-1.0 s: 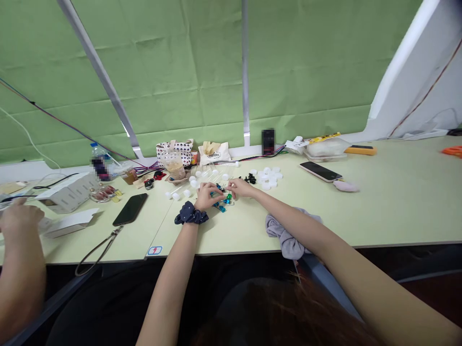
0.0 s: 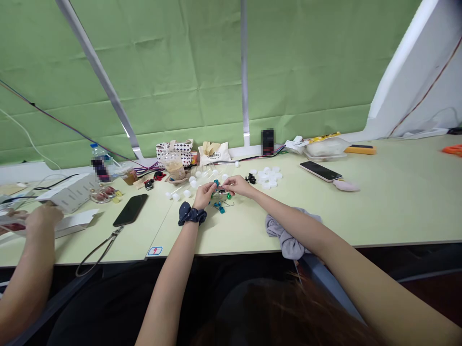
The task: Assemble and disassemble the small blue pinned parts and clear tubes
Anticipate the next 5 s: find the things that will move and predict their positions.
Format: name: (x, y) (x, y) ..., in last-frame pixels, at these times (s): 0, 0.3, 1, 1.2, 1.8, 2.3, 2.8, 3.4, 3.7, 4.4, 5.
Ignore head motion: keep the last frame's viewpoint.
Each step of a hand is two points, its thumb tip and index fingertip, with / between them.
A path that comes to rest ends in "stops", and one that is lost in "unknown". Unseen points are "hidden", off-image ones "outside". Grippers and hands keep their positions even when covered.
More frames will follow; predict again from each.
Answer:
left hand: (218, 184)/(221, 185) (218, 185)/(217, 184) (218, 185)/(216, 185) (218, 187)/(216, 186) (222, 190)/(220, 189) stops

